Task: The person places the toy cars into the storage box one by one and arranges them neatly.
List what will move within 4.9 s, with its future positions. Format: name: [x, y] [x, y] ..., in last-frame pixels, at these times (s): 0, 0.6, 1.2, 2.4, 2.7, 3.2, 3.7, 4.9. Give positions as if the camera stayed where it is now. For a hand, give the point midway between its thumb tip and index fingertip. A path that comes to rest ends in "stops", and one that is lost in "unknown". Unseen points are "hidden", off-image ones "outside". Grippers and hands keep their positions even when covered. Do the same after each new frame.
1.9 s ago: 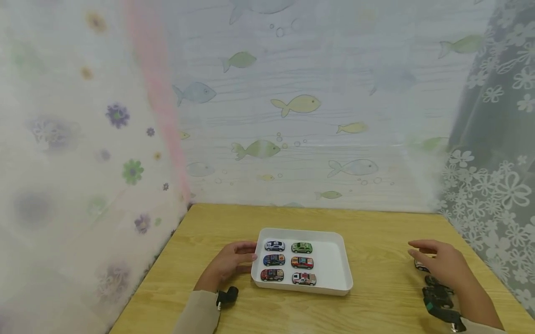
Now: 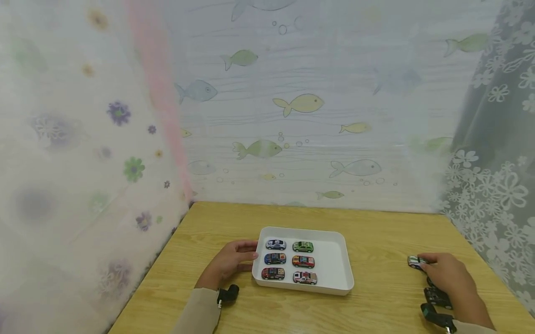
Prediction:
white, blue and green toy car: [419, 263] [410, 261] [404, 260] [367, 239] [358, 238] [348, 233] [344, 234] [329, 246]
right hand: [414, 261] [406, 258] [399, 257] [364, 238] [356, 237] [346, 232] [341, 232] [327, 244]

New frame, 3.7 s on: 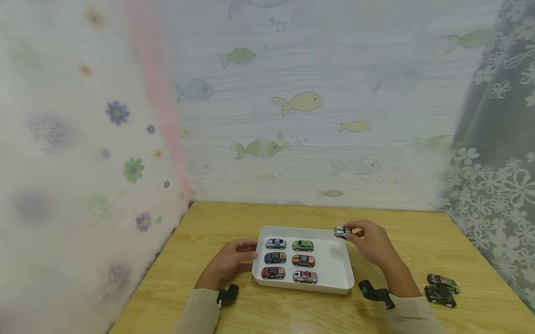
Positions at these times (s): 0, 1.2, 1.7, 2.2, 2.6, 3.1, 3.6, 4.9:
white, blue and green toy car: [344, 233] [329, 245] [330, 248] stops
right hand: [342, 231] [327, 243] [328, 248] [330, 248] [330, 248] [329, 248] [330, 248] [387, 262]

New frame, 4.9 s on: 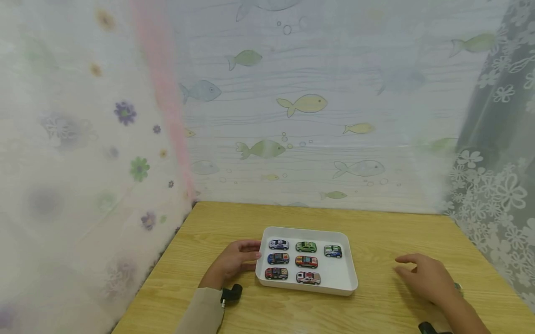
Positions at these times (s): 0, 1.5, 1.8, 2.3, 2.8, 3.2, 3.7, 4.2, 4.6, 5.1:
dark green patterned toy car: [458, 289] [458, 289] [458, 289] [450, 284] [449, 285] [449, 284] [439, 280] [434, 279] [426, 276] [398, 266]
black toy car: [444, 298] [444, 298] [444, 298] [443, 297] [432, 295] stops
right hand: [390, 264] [423, 275] [438, 279] [450, 290] [445, 291] [441, 290] [431, 283] [428, 282] [417, 277] [393, 267]

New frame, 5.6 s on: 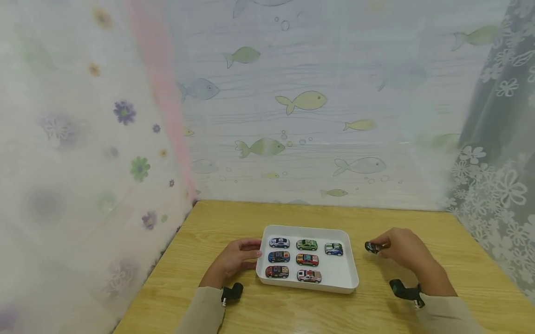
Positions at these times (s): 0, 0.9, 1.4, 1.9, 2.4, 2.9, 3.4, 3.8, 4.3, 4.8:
dark green patterned toy car: [376, 248] [350, 238] [342, 239] [338, 244] [333, 256] [332, 261] [333, 262] stops
right hand: [372, 251] [346, 240] [338, 239] [335, 245] [332, 258] [330, 261] [331, 262] [332, 262] [333, 261] [335, 251]

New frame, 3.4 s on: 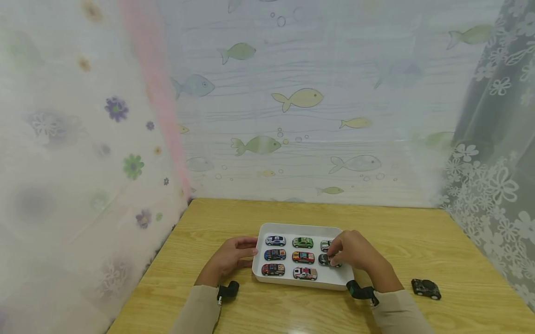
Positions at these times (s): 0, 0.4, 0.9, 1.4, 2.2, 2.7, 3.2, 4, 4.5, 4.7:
right hand: [327, 260] [328, 260] [329, 258] [331, 249] [368, 253] [398, 265] [410, 270] [429, 291] stops

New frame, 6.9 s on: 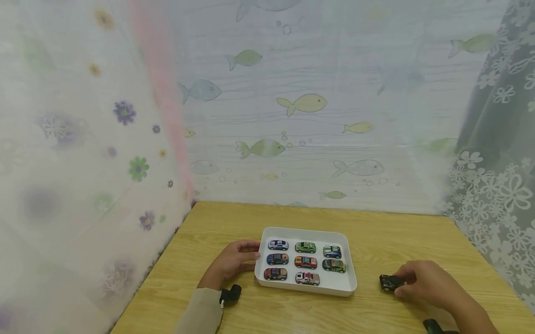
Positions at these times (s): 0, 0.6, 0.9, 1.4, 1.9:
black toy car: [394, 284] [368, 262] [357, 257] [342, 266] [336, 273]
right hand: [391, 287] [365, 265] [353, 261] [339, 269] [333, 274]

